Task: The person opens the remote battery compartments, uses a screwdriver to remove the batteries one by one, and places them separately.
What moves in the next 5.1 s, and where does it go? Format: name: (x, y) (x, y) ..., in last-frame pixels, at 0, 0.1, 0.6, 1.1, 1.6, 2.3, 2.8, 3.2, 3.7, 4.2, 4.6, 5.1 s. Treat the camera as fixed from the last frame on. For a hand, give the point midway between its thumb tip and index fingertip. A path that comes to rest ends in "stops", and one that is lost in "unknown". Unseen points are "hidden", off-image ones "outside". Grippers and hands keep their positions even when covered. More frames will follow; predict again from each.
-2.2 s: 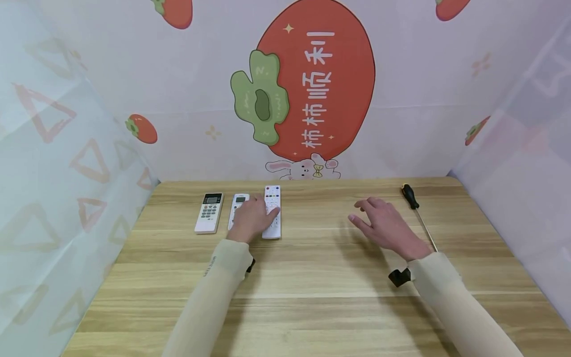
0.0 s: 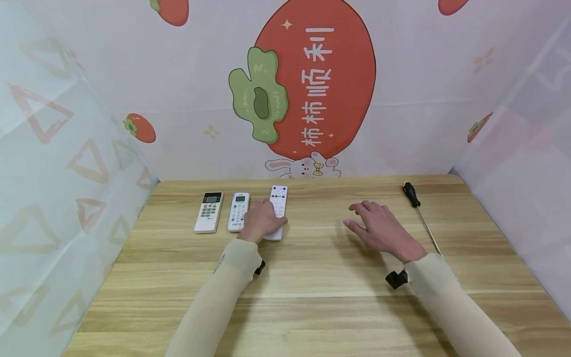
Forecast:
long white remote control: (277, 212) (279, 213) (287, 216) (294, 218) (305, 225) (319, 240) (321, 246) stops
left hand: (272, 213) (274, 214) (283, 219) (288, 222) (299, 228) (313, 245) (314, 251) (314, 250) (305, 240) (283, 228) (268, 225) (257, 225)
right hand: (343, 216) (343, 217) (342, 218) (342, 219) (342, 219) (339, 225) (336, 233) (334, 238) (331, 241) (330, 245) stops

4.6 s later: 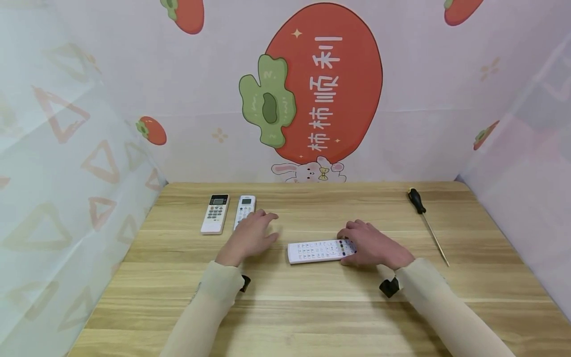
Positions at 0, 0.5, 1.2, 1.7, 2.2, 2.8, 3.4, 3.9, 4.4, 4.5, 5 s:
long white remote control: (323, 251) (323, 251) (323, 239) (324, 232) (324, 233) (324, 235) (325, 238) stops
left hand: (274, 227) (263, 227) (259, 224) (262, 224) (264, 224) (266, 225) (267, 226) (267, 227) (268, 227) stops
right hand: (335, 252) (336, 252) (336, 244) (338, 237) (337, 236) (339, 235) (341, 238) stops

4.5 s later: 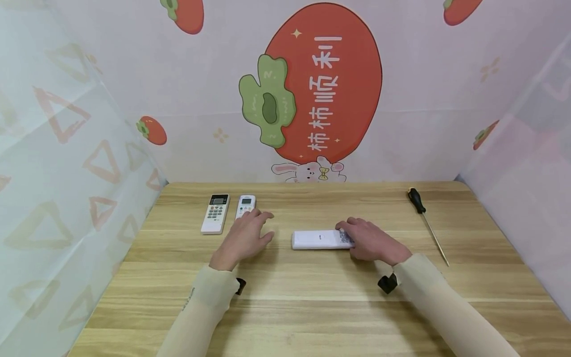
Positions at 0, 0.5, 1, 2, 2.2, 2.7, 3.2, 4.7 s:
long white remote control: (325, 239) (325, 240) (325, 239) (325, 240) (326, 240) (325, 239) (325, 238) (312, 222)
left hand: (269, 226) (271, 226) (286, 225) (313, 240) (314, 241) (314, 244) (313, 242) (302, 232)

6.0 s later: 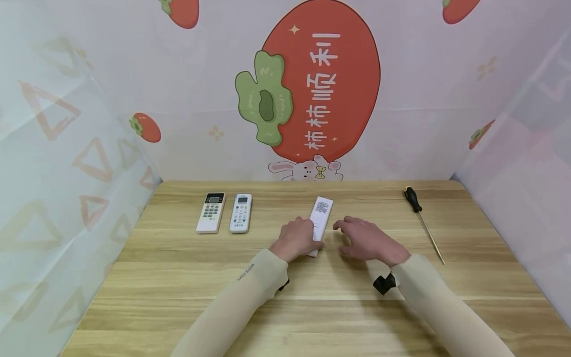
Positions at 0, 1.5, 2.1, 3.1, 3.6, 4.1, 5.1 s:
long white remote control: (317, 225) (318, 227) (317, 226) (317, 227) (330, 224) (345, 222) (346, 221)
small white battery cover: hidden (314, 239) (317, 239) (329, 239) (335, 238) (348, 236) (349, 234)
left hand: (313, 241) (274, 225) (264, 227) (276, 231) (280, 233) (293, 235) (328, 236)
right hand: (333, 240) (331, 224) (315, 221) (312, 225) (326, 223) (341, 221) (347, 215)

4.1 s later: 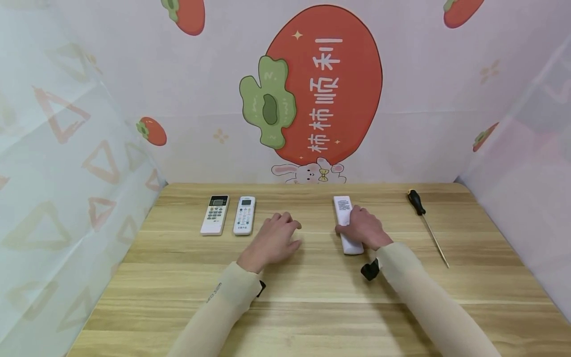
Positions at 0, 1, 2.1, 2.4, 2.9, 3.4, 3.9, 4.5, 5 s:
left hand: (296, 236) (331, 238) (343, 236) stops
right hand: (344, 223) (350, 217) (352, 234) (350, 239) (349, 238) (349, 238) (350, 237) (349, 236) (351, 228)

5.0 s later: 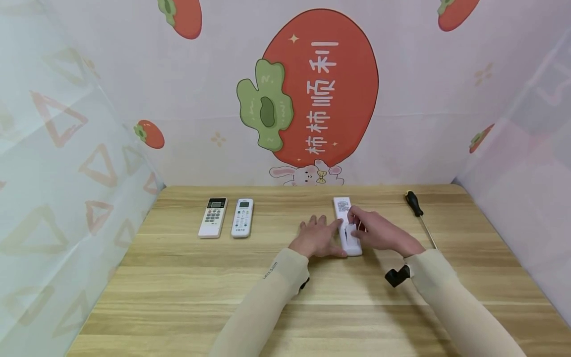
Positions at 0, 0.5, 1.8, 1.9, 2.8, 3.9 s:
small white battery cover: (352, 233) (355, 230) (371, 209) stops
right hand: (349, 230) (352, 223) (370, 202) (372, 202) (377, 202) (394, 199)

